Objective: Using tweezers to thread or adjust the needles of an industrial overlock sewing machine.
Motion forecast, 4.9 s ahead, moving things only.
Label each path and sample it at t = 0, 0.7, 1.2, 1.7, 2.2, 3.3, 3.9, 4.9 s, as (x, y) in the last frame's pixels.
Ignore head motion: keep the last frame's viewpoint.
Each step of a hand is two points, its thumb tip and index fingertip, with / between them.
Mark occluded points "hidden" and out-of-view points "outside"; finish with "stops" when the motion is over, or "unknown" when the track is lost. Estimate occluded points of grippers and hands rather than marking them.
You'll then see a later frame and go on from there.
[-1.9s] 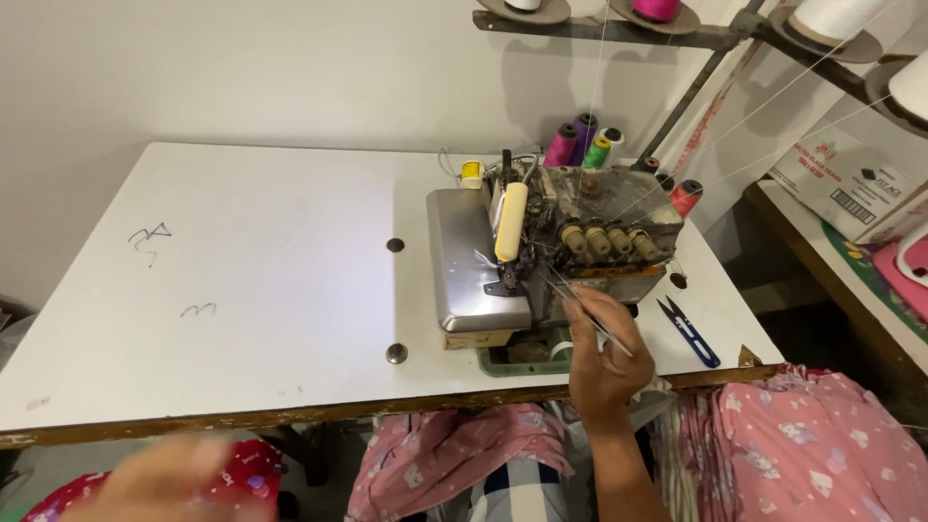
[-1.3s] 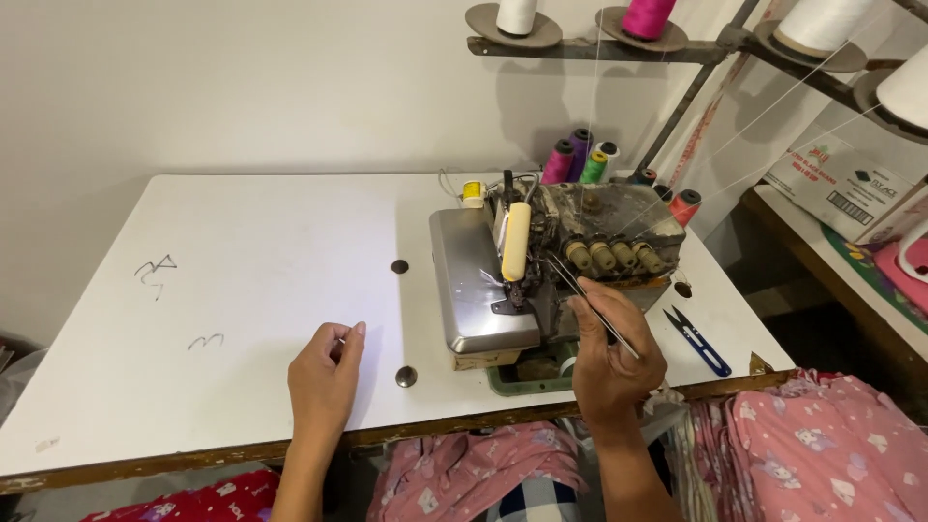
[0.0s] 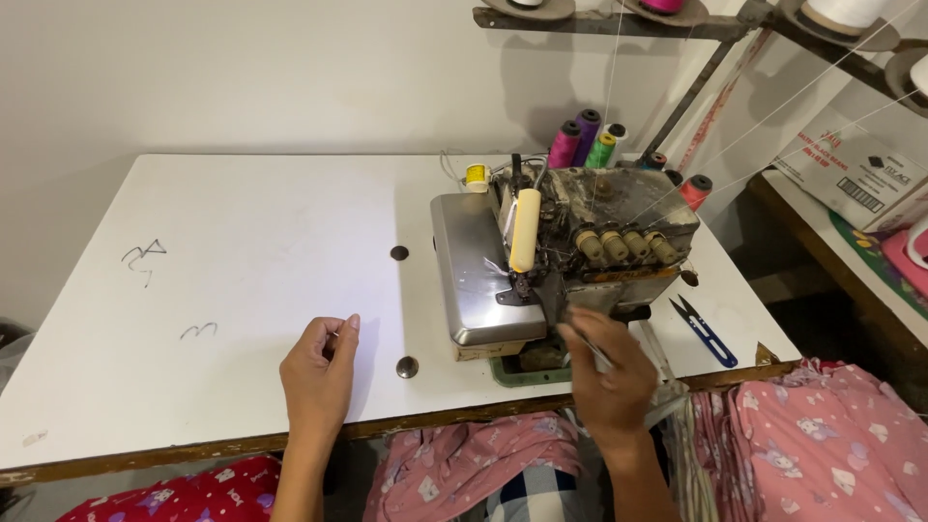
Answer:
metal tweezers: (592, 345) (561, 316) (535, 299) (537, 296) (539, 295) (622, 365) (615, 313) (618, 303)
left hand: (352, 321)/(354, 349) (430, 321)/(428, 314) (456, 321)/(442, 284) (449, 321)/(438, 286) (447, 322)/(437, 286) (474, 324)/(458, 287) (477, 321)/(462, 286) (487, 318)/(470, 285)
right hand: (567, 333)/(574, 324) (545, 310)/(557, 302) (518, 289)/(525, 279) (517, 285)/(526, 277) (519, 285)/(525, 279) (597, 350)/(605, 342) (591, 304)/(611, 301) (594, 293)/(610, 289)

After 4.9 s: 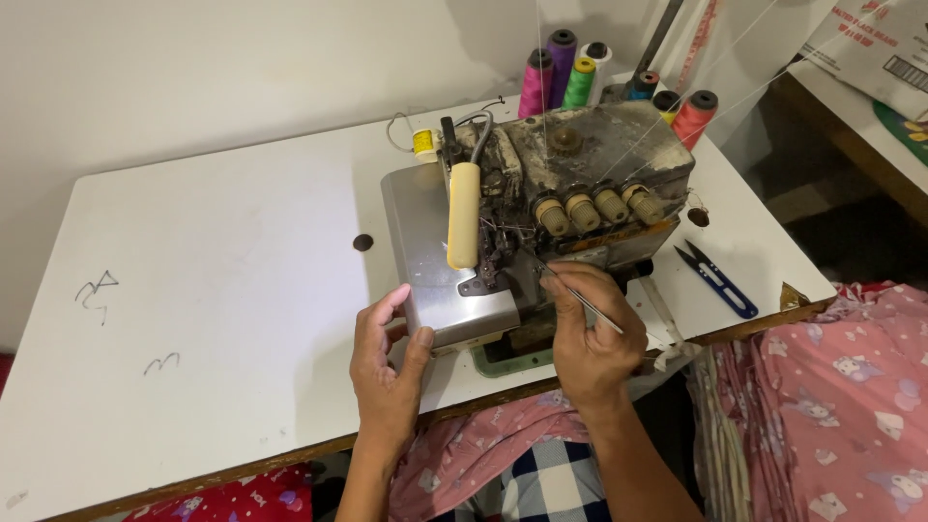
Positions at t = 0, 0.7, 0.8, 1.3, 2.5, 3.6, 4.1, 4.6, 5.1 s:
metal tweezers: (577, 294) (642, 340) (635, 379) (652, 380) (574, 335) (535, 326) (538, 319) (546, 317) (546, 316)
right hand: (549, 283)/(564, 278) (595, 320)/(602, 315) (601, 353)/(608, 348) (605, 368)/(602, 366) (555, 325)/(564, 320) (521, 315)/(521, 312) (524, 313)/(524, 306) (528, 306)/(529, 298) (527, 310)/(532, 302)

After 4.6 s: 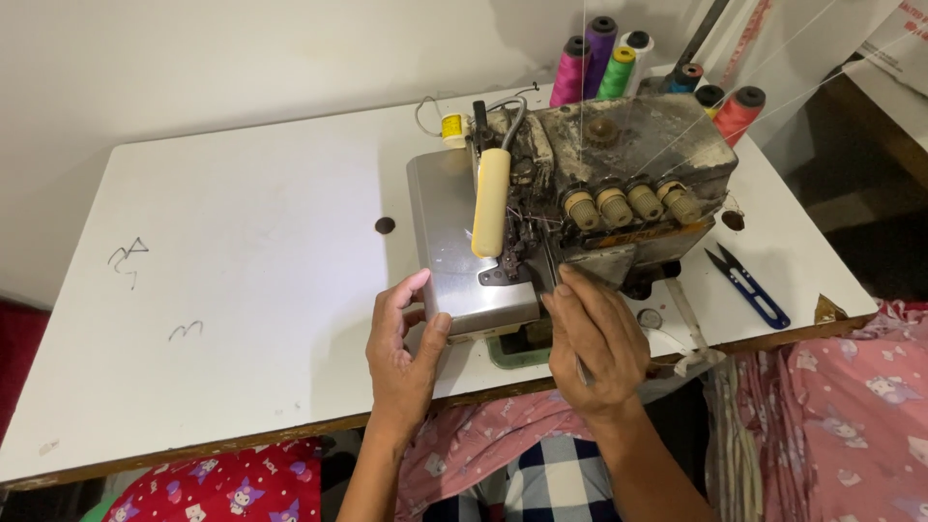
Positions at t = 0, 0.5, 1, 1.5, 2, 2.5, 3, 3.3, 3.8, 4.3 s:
metal tweezers: (567, 307) (567, 306) (563, 299) (565, 306) (568, 309) (561, 303) (570, 299) (598, 323) (613, 367) (619, 358)
left hand: (446, 314)/(423, 271) (445, 314)/(422, 272) (443, 314)/(421, 272) (438, 316)/(414, 274) (430, 320)/(406, 277) (423, 324)/(399, 279) (421, 325)/(399, 277) (421, 323)/(404, 278) stops
right hand: (549, 295)/(551, 287) (547, 299)/(554, 290) (547, 294)/(551, 284) (545, 291)/(550, 281) (549, 294)/(546, 294) (545, 287)/(548, 279) (550, 284)/(557, 276) (571, 309)/(573, 305) (573, 356)/(574, 351) (594, 351)/(596, 348)

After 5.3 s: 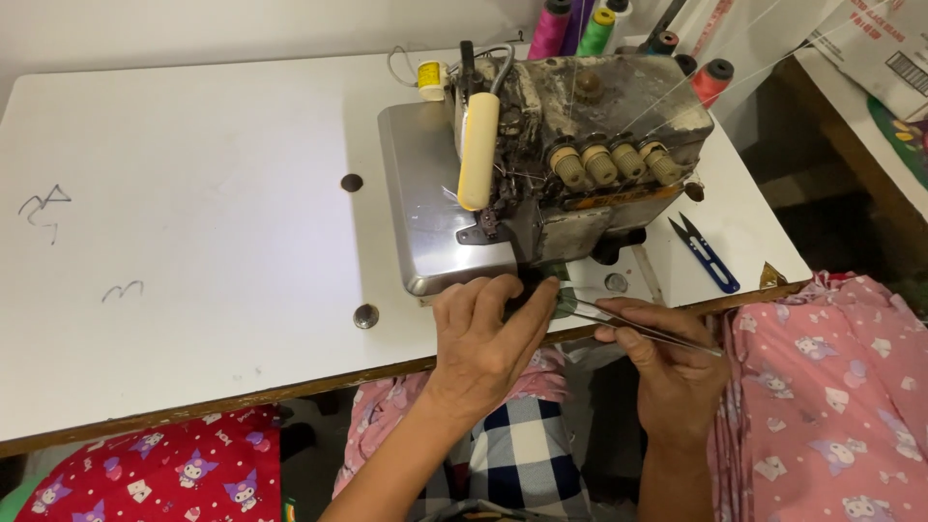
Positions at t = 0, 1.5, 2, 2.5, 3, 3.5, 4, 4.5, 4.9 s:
metal tweezers: (642, 326) (560, 239) (535, 224) (502, 222) (543, 200) (586, 310) (649, 305) (621, 248) (581, 181)
left hand: (548, 296)/(548, 283) (516, 303)/(521, 303) (508, 306)/(516, 300) (495, 313)/(505, 317) (494, 317)/(500, 324) (501, 317)/(502, 318) (518, 308)/(520, 299) (557, 311)/(521, 323) (546, 309)/(513, 328)
right hand: (621, 329)/(625, 313) (538, 233)/(554, 225) (512, 212)/(523, 206) (484, 212)/(492, 199) (515, 188)/(522, 187) (572, 305)/(576, 304) (617, 290)/(626, 284) (593, 243)/(615, 231) (562, 177)/(567, 163)

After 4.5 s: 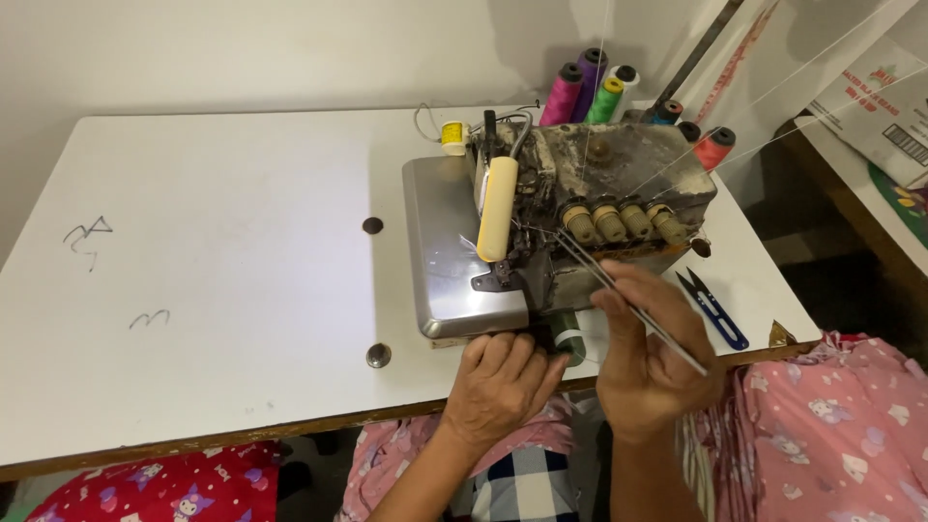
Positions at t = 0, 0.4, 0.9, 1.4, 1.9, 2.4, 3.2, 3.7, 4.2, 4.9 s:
metal tweezers: (631, 302) (596, 241) (584, 231) (593, 235) (588, 233) (584, 234) (567, 233) (659, 334) (622, 355) (586, 254)
left hand: (570, 356)/(535, 366) (559, 354)/(527, 371) (552, 356)/(524, 369) (549, 355)/(524, 369) (548, 355)/(523, 370) (548, 357)/(523, 371) (546, 356)/(522, 372) (551, 362)/(529, 355) (545, 352)/(538, 336) (528, 348)/(531, 336)
right hand: (605, 295)/(625, 286) (579, 236)/(584, 225) (565, 225)/(565, 227) (569, 225)/(569, 231) (562, 225)/(562, 229) (559, 225)/(562, 231) (544, 232)/(554, 233) (613, 323)/(615, 314) (597, 355)/(600, 348) (561, 246)/(566, 240)

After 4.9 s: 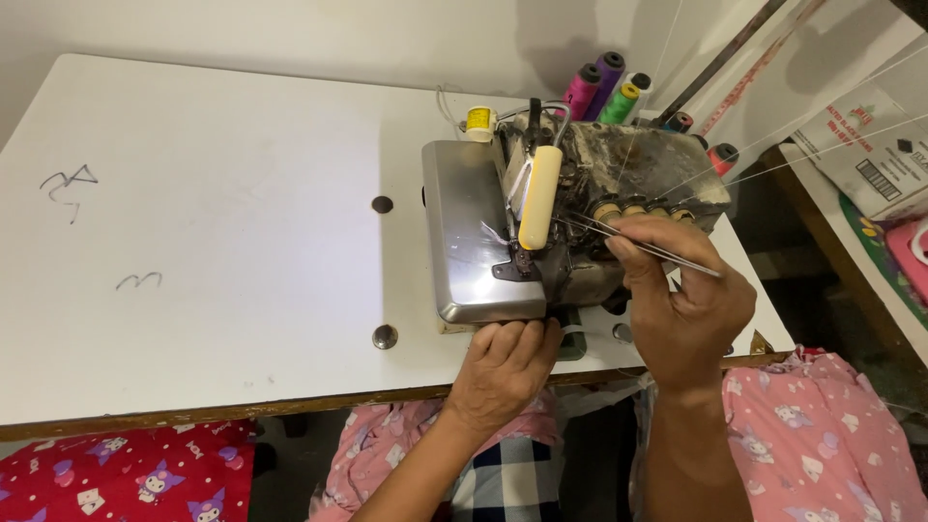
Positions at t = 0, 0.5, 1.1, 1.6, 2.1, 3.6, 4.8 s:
metal tweezers: (642, 245) (626, 236) (645, 234) (654, 343) (663, 349) (639, 302) (635, 308)
left hand: (553, 337)/(557, 324) (547, 336)/(555, 324) (551, 336)/(556, 324) (577, 349)/(559, 318) (554, 332)/(564, 314) (600, 361)/(586, 342) (601, 355)/(587, 335)
right hand: (617, 235)/(623, 230) (601, 226)/(604, 228) (613, 220)/(612, 226) (631, 335)/(635, 328) (626, 350)/(632, 339) (613, 293)/(644, 291) (613, 297)/(633, 295)

